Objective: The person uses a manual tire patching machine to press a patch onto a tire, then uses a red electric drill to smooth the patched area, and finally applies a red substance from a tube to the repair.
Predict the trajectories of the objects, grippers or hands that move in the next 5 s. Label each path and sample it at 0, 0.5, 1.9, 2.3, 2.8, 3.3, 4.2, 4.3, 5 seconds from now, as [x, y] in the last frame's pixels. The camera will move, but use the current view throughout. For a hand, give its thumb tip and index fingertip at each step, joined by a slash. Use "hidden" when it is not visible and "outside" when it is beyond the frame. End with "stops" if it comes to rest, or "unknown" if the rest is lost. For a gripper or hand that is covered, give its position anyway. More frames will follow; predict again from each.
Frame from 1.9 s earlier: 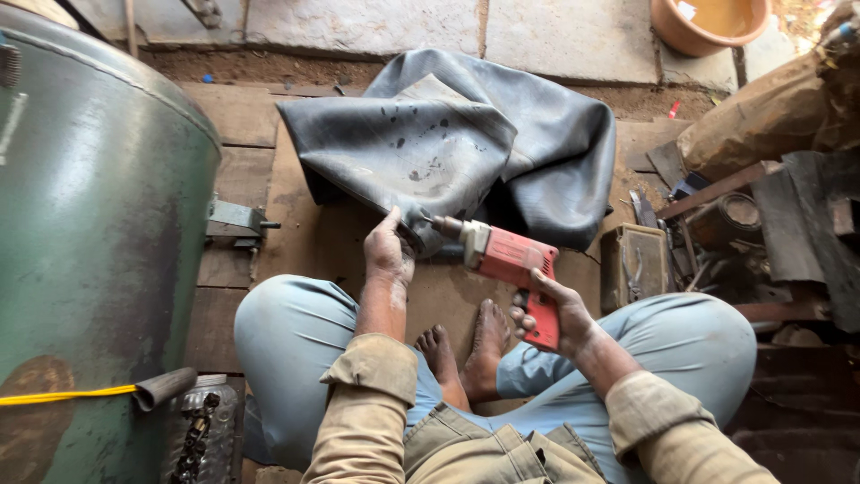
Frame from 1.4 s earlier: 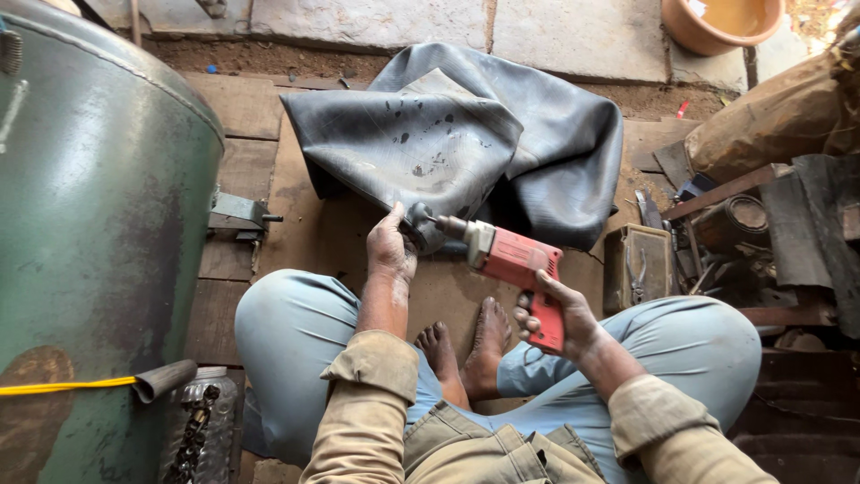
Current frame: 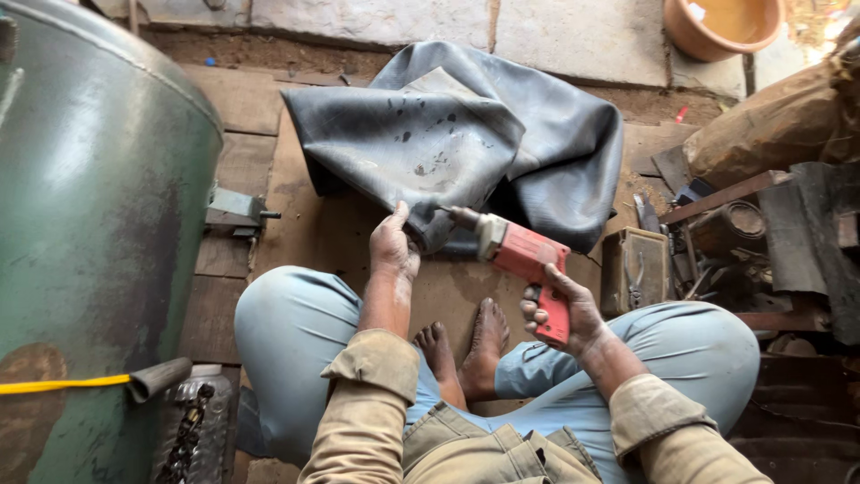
red electric drill: [524, 251] [515, 255] [524, 257] [520, 256] [538, 216] [538, 194] [531, 194] [529, 196] [597, 198]
right hand: [553, 265]/[531, 291] [548, 267]/[527, 293] [553, 269]/[532, 294] [544, 270]/[524, 296] [577, 254]/[547, 270] [584, 239]/[553, 256] [572, 242]/[543, 259] [569, 244]/[540, 261] [597, 241]/[570, 243]

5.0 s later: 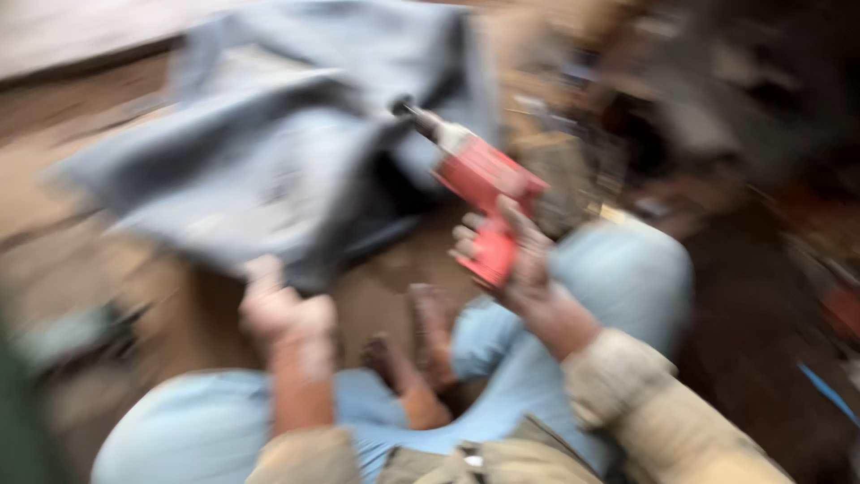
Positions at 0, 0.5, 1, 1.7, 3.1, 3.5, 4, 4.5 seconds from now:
red electric drill: [481, 175] [793, 161] [781, 145] stops
black rubber inner tube: [302, 148] [329, 137] [337, 127] [325, 112] [316, 116] [308, 118] [311, 114] [301, 121]
olive lidded tool box: [554, 175] [554, 175] [554, 175] [554, 175] [543, 211] [564, 207] stops
metal pliers: [558, 191] [558, 191] [558, 191] [516, 219] [481, 235] stops
left hand: [259, 255]/[273, 245] [230, 253]/[247, 234] [241, 242]/[258, 226] [250, 229]/[270, 221] [258, 230]/[281, 223] [259, 232]/[280, 227] [257, 229]/[279, 222] [255, 235]/[276, 229]
right hand: [510, 197]/[479, 211] [799, 158]/[760, 147] [745, 137]/[691, 170] [514, 231]/[533, 229] [570, 215]/[575, 211] [523, 206]/[519, 198] [549, 199]/[549, 173] [494, 228]/[506, 228]

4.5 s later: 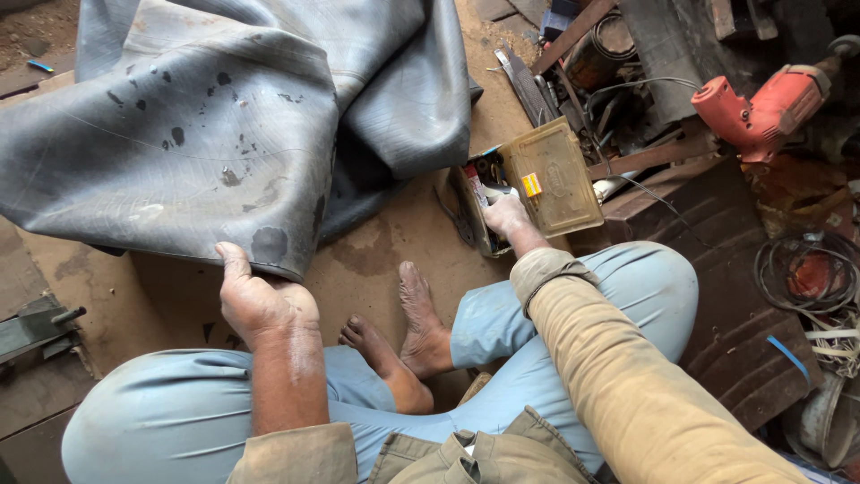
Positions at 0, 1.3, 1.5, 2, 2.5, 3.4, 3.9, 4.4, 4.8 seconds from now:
black rubber inner tube: [258, 108] [267, 179] [241, 216] [241, 216] [241, 216] [241, 216] [241, 216] [241, 216] [250, 151]
red and silver glue tube: [478, 188] [341, 235] [289, 298] [270, 291] [259, 326] [266, 331] [322, 336] [360, 298] [357, 209]
left hand: [211, 244]/[237, 231] [252, 296]/[274, 277] [196, 317]/[214, 293] [214, 312]/[238, 300] [226, 298]/[245, 293] [236, 296]/[254, 291] [275, 303]/[292, 297] [216, 304]/[217, 309] [260, 265]/[280, 251]
right hand: [478, 207]/[491, 207] [378, 241]/[371, 219] [317, 271]/[324, 262] [277, 270]/[315, 281] [255, 416]/[251, 375] [269, 416]/[257, 397] [319, 311]/[327, 349] [344, 279]/[350, 292] [360, 182]/[370, 207]

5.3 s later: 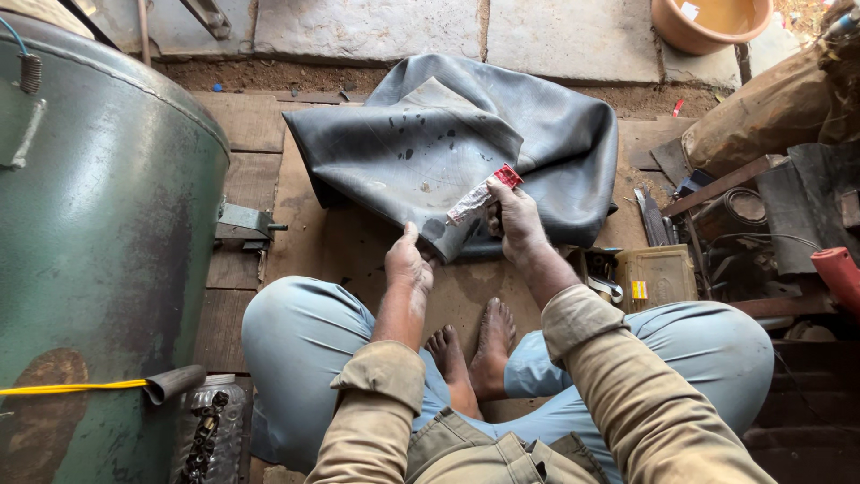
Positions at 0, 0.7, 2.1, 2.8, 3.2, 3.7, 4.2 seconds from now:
red and silver glue tube: [482, 195] [459, 193] [459, 190] [485, 198] [448, 249] stops
left hand: [408, 222]/[420, 221] [416, 225]/[429, 224] [418, 224]/[432, 224] [437, 228]/[440, 225] [475, 237]/[454, 235] [456, 257]/[436, 227] [455, 260]/[433, 225]
right hand: [495, 182]/[493, 192] [461, 180]/[461, 180] [459, 178]/[462, 175] [516, 191]/[495, 202] [477, 245]/[464, 262] [504, 255]/[499, 245] [455, 238]/[453, 227]

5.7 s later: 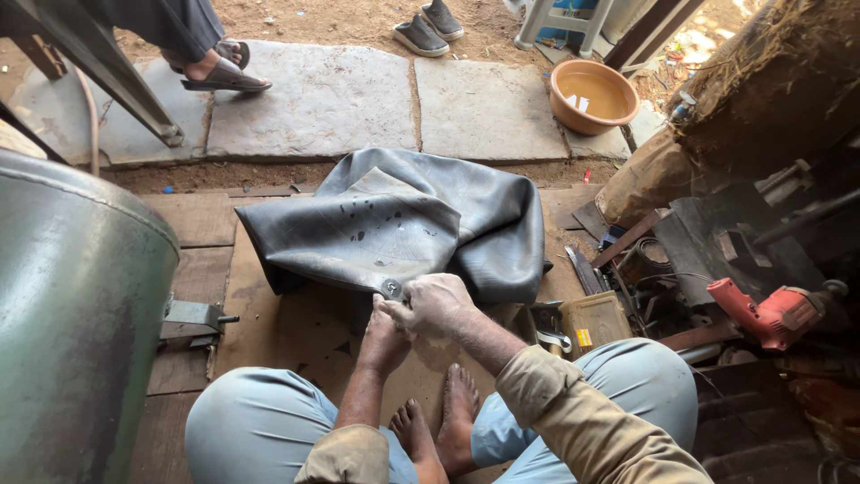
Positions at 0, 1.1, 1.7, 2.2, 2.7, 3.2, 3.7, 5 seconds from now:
black rubber inner tube: [399, 233] [389, 226] stops
red and silver glue tube: [400, 312] [439, 240] [413, 267] [399, 264] stops
left hand: [416, 314]/[388, 289] [355, 281]/[374, 284] [372, 301]/[369, 305] [374, 301]/[373, 304] [374, 301]/[374, 304] [375, 304]/[378, 305] [372, 306]/[374, 309] [359, 291]/[371, 288]
right hand: [385, 310]/[417, 321] [463, 246]/[463, 240] [391, 287]/[395, 279] [379, 287]/[396, 282] [380, 283]/[396, 276] [384, 282]/[399, 277] [383, 280]/[392, 280] [383, 281]/[393, 282]

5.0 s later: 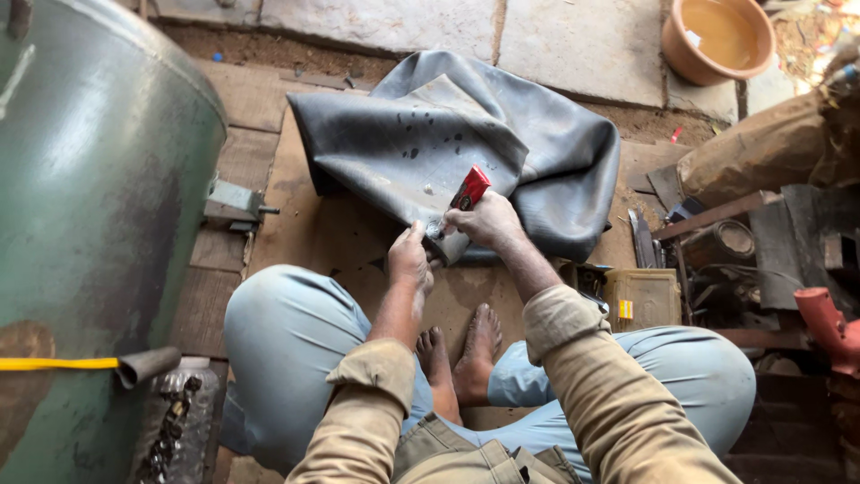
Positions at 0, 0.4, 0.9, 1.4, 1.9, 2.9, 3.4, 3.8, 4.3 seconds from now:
red and silver glue tube: [468, 194] [461, 196] [465, 200] [472, 193] [474, 196] [479, 198] [467, 197] [485, 187] [468, 194]

